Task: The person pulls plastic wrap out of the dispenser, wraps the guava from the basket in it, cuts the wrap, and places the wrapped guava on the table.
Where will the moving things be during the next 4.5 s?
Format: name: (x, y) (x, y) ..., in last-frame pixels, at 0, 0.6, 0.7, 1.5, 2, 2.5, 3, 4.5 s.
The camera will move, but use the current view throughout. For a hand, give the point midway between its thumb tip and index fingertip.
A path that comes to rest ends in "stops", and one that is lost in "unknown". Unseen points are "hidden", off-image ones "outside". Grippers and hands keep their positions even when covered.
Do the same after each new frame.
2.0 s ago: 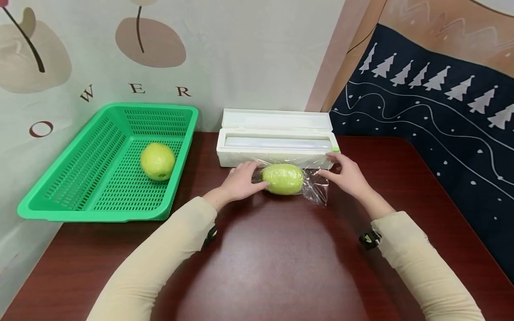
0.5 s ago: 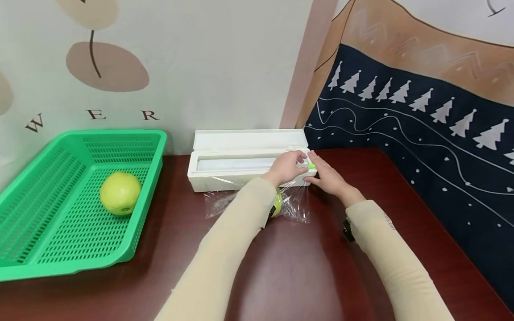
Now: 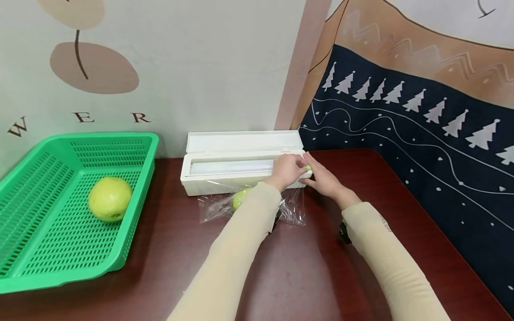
small green cutter slider: (308, 168) (306, 168) (306, 168) (288, 169) (264, 171) (252, 174) (226, 175) (193, 178)
left hand: (300, 167) (297, 168) (297, 168) (281, 170) (258, 171) (245, 173) (218, 174) (183, 177)

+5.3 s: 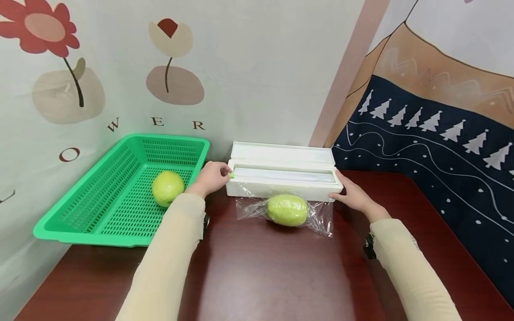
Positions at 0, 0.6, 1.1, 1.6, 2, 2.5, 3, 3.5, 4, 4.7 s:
clear plastic wrap sheet: (285, 210) (285, 210) (287, 208) (286, 208) (286, 209) (288, 210) (291, 210) (287, 210) (285, 216) (295, 214)
left hand: (223, 174) (235, 180) (238, 183) (237, 182) (236, 194) (239, 188) (276, 200) (273, 206) (271, 210) (276, 212)
right hand: (326, 182) (332, 189) (327, 190) (329, 192) (331, 203) (329, 210) (293, 200) (288, 207) (285, 213) (313, 209)

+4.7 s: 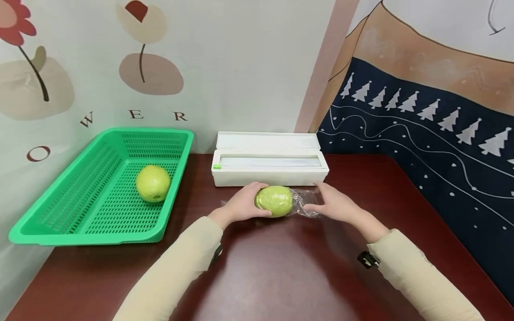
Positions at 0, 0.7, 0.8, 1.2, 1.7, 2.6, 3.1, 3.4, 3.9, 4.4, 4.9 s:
clear plastic wrap sheet: (283, 202) (284, 201) (283, 201) (282, 200) (278, 201) (275, 199) (271, 200) stops
left hand: (265, 200) (265, 200) (265, 200) (265, 199) (266, 199) (265, 197) (247, 200) (235, 202) (240, 191) stops
right hand: (300, 195) (303, 199) (301, 203) (300, 200) (290, 189) (272, 195) (274, 200) stops

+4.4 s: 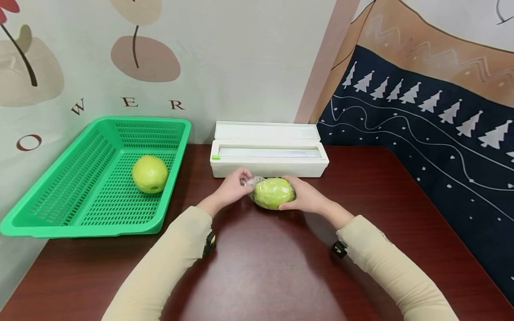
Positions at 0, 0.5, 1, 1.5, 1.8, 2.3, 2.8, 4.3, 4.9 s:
green guava: (273, 193) (272, 193) (272, 193) (273, 192) (274, 192) (272, 194) (274, 197) (275, 206) (284, 196)
clear plastic wrap sheet: (271, 193) (270, 192) (270, 193) (273, 192) (274, 192) (272, 194) (274, 197) (275, 206) (284, 196)
left hand: (245, 184) (243, 183) (247, 179) (257, 182) (261, 189) (260, 194) (262, 195) (252, 187) (267, 187)
right hand: (271, 193) (271, 192) (271, 193) (270, 192) (273, 188) (272, 195) (275, 194) (273, 202) (284, 194)

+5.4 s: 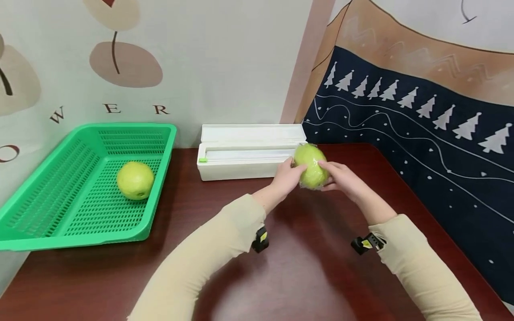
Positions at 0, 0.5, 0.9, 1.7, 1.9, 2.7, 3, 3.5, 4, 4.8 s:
green guava: (310, 166) (330, 153) (334, 161) (334, 166) (337, 166) (345, 168) stops
clear plastic wrap sheet: (310, 166) (330, 153) (334, 161) (334, 166) (337, 166) (345, 168) stops
white dispenser cutter lid: (254, 154) (254, 154) (254, 154) (254, 154) (254, 154) (255, 153) (255, 153) (254, 149) (254, 146) (254, 141)
left hand: (295, 161) (312, 152) (320, 164) (310, 174) (285, 168) (206, 161) (206, 160) (205, 157) (200, 152) (204, 150)
right hand: (311, 165) (329, 153) (335, 161) (340, 158) (339, 157) (306, 153) (299, 153) (298, 154) (300, 150) (297, 149)

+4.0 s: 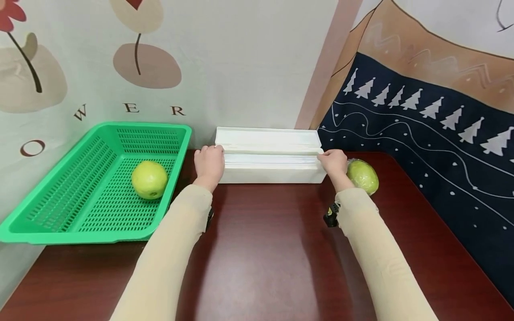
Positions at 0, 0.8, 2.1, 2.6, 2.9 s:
clear plastic wrap sheet: (271, 159) (273, 156) (277, 136) (284, 120) (286, 112)
white dispenser cutter lid: (269, 151) (270, 145) (273, 161) stops
left hand: (214, 154) (219, 152) (210, 114) (209, 86) (208, 74)
right hand: (315, 157) (312, 156) (337, 120) (350, 93) (355, 80)

